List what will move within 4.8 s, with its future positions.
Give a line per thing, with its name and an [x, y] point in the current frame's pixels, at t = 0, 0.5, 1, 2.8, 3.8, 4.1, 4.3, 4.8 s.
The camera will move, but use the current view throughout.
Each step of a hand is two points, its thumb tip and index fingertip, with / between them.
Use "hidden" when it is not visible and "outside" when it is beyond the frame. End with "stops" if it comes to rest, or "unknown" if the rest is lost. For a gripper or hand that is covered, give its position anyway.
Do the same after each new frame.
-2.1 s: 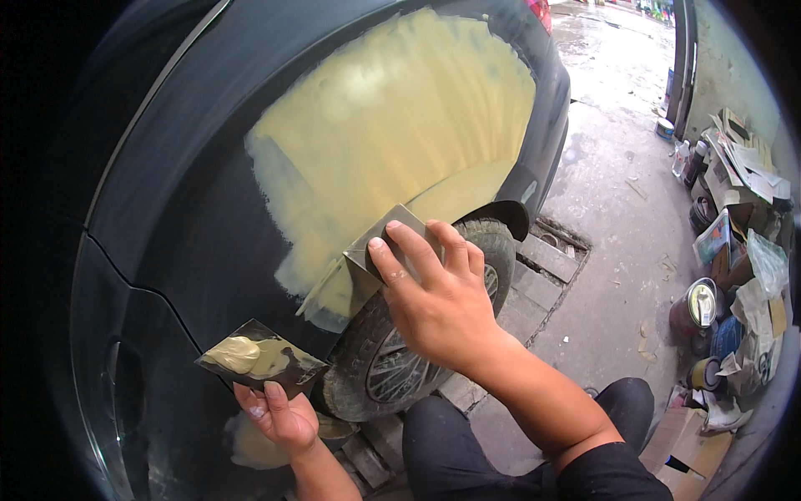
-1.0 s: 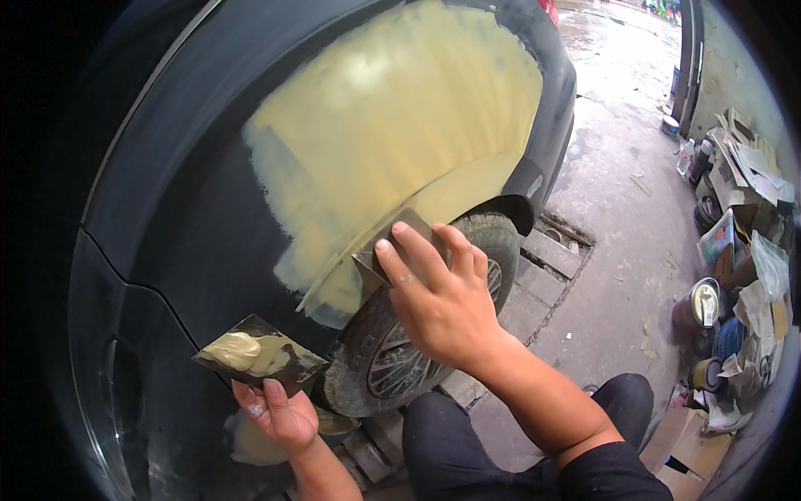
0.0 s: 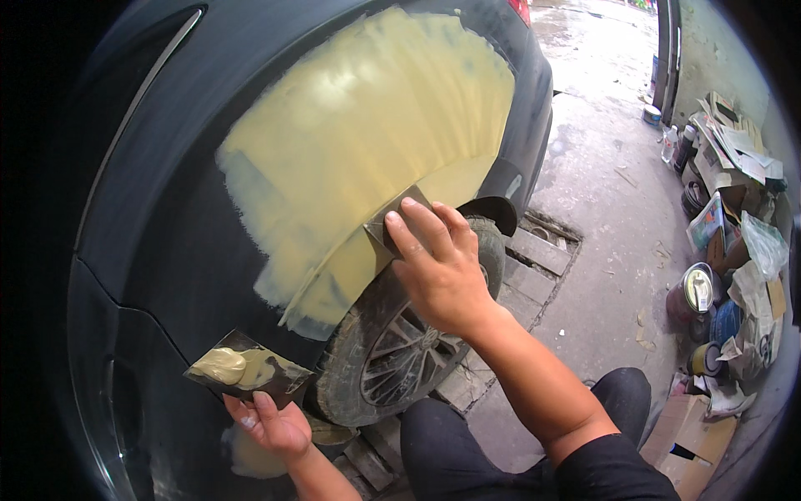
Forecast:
metal filler spreader: [400, 220] [399, 229] [406, 279] [357, 276] [367, 313] [427, 232] [373, 309] [396, 320]
metal palette with yellow filler: [248, 369] [248, 371] [247, 363] [248, 374] [244, 369] [244, 369] [246, 364] [308, 342]
left hand: [259, 400]/[225, 370] [257, 399]/[224, 369] [256, 392]/[221, 362] [258, 405]/[227, 372] [251, 398]/[221, 363] [250, 398]/[220, 361] [251, 393]/[223, 358] [314, 381]/[284, 339]
right hand: [407, 266]/[392, 220] [406, 272]/[392, 229] [419, 311]/[406, 274] [364, 317]/[346, 271] [371, 351]/[358, 308] [419, 269]/[431, 222] [375, 344]/[370, 297] [409, 372]/[395, 331]

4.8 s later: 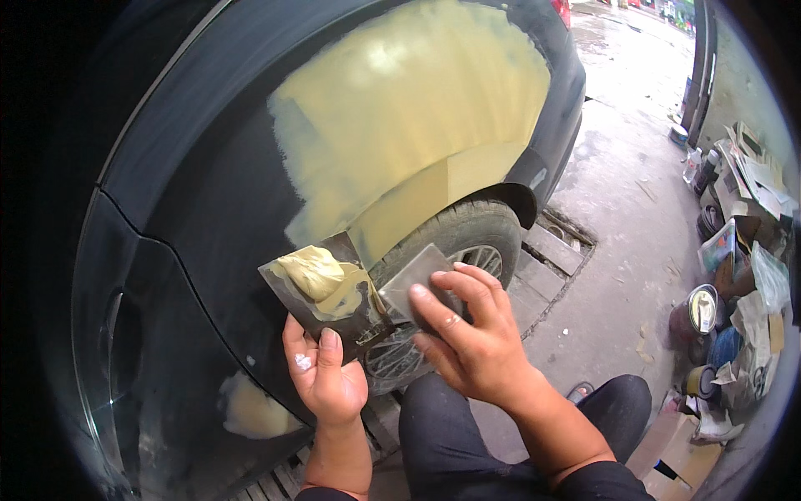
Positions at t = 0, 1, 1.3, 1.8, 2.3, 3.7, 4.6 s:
metal filler spreader: [419, 283] [463, 183] [458, 172] [473, 177] [460, 198] [491, 160] [438, 280]
metal palette with yellow filler: [328, 296] [229, 305] [230, 303] [229, 303] [227, 307] [221, 308] [329, 303]
left hand: [329, 335]/[304, 291] [228, 331]/[202, 296] [227, 330]/[202, 293] [222, 330]/[200, 292] [219, 331]/[198, 294] [220, 330]/[196, 295] [327, 335]/[303, 291]
right hand: [424, 338]/[418, 292] [461, 219]/[462, 178] [454, 212]/[456, 170] [468, 211]/[470, 174] [455, 235]/[456, 197] [488, 192]/[494, 156] [458, 341]/[444, 286]

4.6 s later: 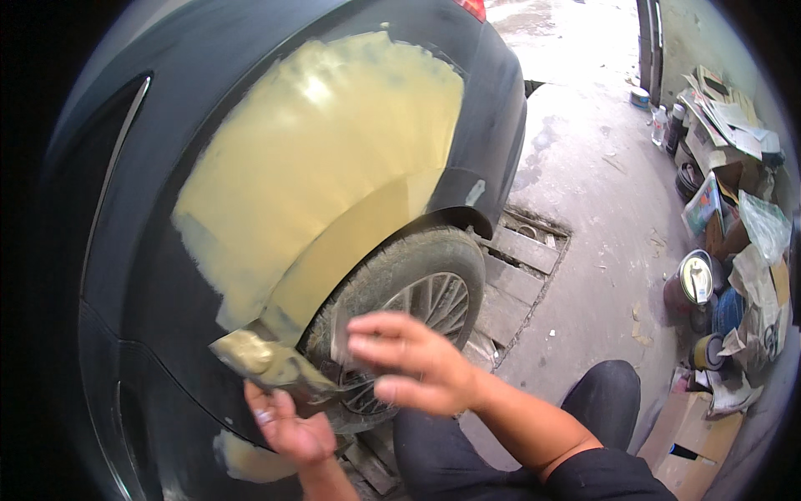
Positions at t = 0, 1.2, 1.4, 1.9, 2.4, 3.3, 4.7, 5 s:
metal filler spreader: [348, 341] [379, 218] [427, 179] [429, 184] [361, 278] [411, 243] [388, 292] [358, 355]
metal palette with yellow filler: [275, 366] [233, 379] [233, 378] [232, 377] [233, 380] [234, 381] [234, 376] [263, 350]
left hand: [277, 393]/[254, 358] [235, 400]/[212, 372] [234, 400]/[213, 372] [235, 399]/[211, 371] [234, 402]/[212, 375] [235, 401]/[213, 374] [239, 398]/[215, 373] [272, 388]/[245, 351]
right hand: [380, 392]/[351, 346] [380, 248]/[387, 203] [424, 197]/[437, 168] [423, 203]/[435, 170] [357, 311]/[353, 268] [401, 272]/[415, 230] [386, 322]/[389, 283] [386, 394]/[356, 364]

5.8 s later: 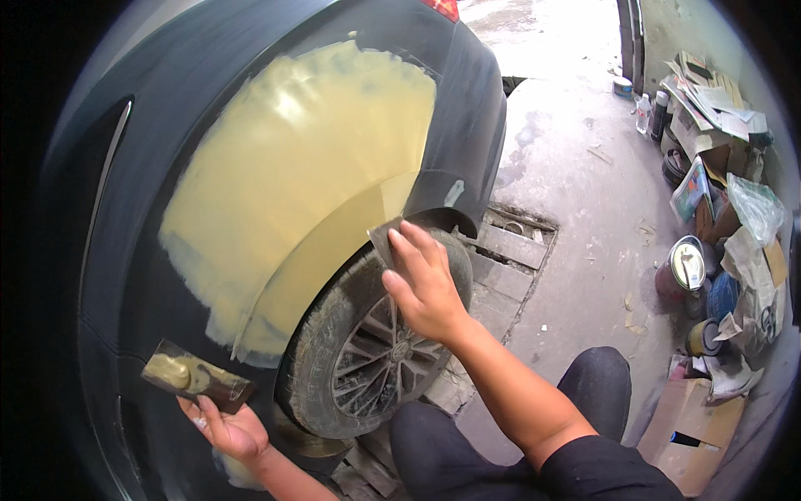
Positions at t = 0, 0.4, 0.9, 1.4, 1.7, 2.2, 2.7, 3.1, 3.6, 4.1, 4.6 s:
metal filler spreader: [389, 243] [378, 210] [376, 208] [387, 208] [393, 201] [404, 203] [390, 207] [394, 221] [381, 215] [387, 226] [381, 233]
metal palette with yellow filler: [198, 377] [196, 390] [194, 390] [194, 387] [194, 389] [194, 390] stops
right hand: [388, 278]/[396, 233] [378, 244]/[382, 202] [376, 243]/[381, 203] [385, 241]/[391, 202] [389, 230]/[398, 193] [400, 231]/[408, 196] [384, 230]/[396, 196] [391, 247]/[402, 210] [379, 241]/[392, 205] [381, 252]/[395, 215] [374, 260]/[388, 224]

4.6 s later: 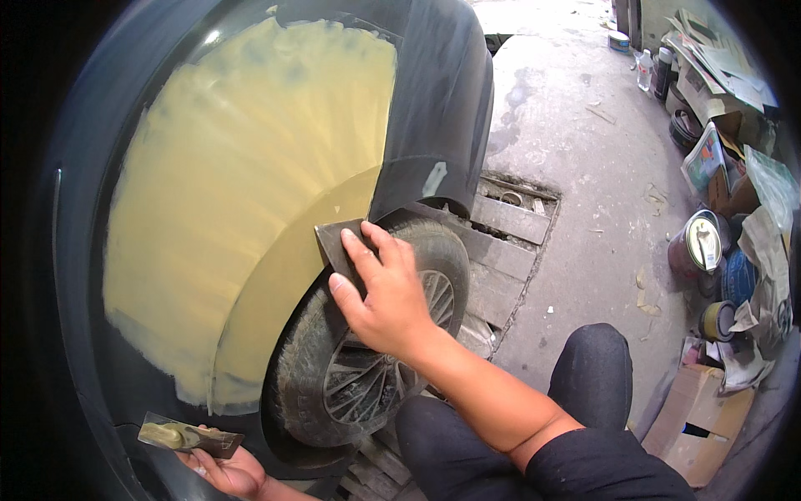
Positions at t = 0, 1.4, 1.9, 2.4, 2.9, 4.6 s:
metal filler spreader: [343, 249] [325, 360] [338, 213] [346, 219] [343, 222] [358, 210]
metal palette with yellow filler: [190, 436] [234, 408] [205, 444] stops
left hand: [188, 450]/[170, 430] [234, 435]/[207, 399] [206, 461]/[187, 441] [204, 461]/[186, 441] stops
right hand: [338, 283]/[350, 236] [358, 385]/[328, 355] [339, 241]/[347, 193] [348, 256]/[343, 208] [348, 258]/[341, 211] [360, 246]/[361, 196]

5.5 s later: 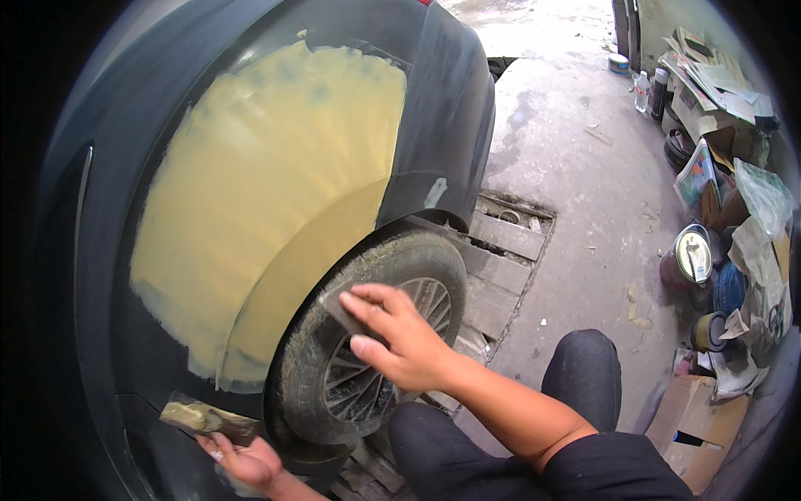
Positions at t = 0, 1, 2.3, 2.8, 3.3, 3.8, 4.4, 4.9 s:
metal filler spreader: [347, 312] [369, 363] [337, 404] [348, 404] [348, 402] [343, 411] [355, 403] [450, 369]
metal palette with yellow filler: [209, 418] [375, 406] [345, 438] [354, 439] [354, 440] [351, 448] [357, 433] [346, 382]
left hand: [215, 433]/[198, 413] [366, 426]/[366, 395] [342, 456]/[338, 430] [340, 449]/[339, 424] [342, 448]/[341, 421] [337, 456]/[337, 429] [347, 451]/[347, 425] [349, 408]/[332, 379]
right hand: [357, 346]/[345, 299] [387, 276]/[387, 266] [342, 314]/[351, 298] [376, 261]/[402, 207] [365, 291]/[384, 231] [335, 301]/[365, 240] [344, 375]/[355, 381] [459, 369]/[449, 329]

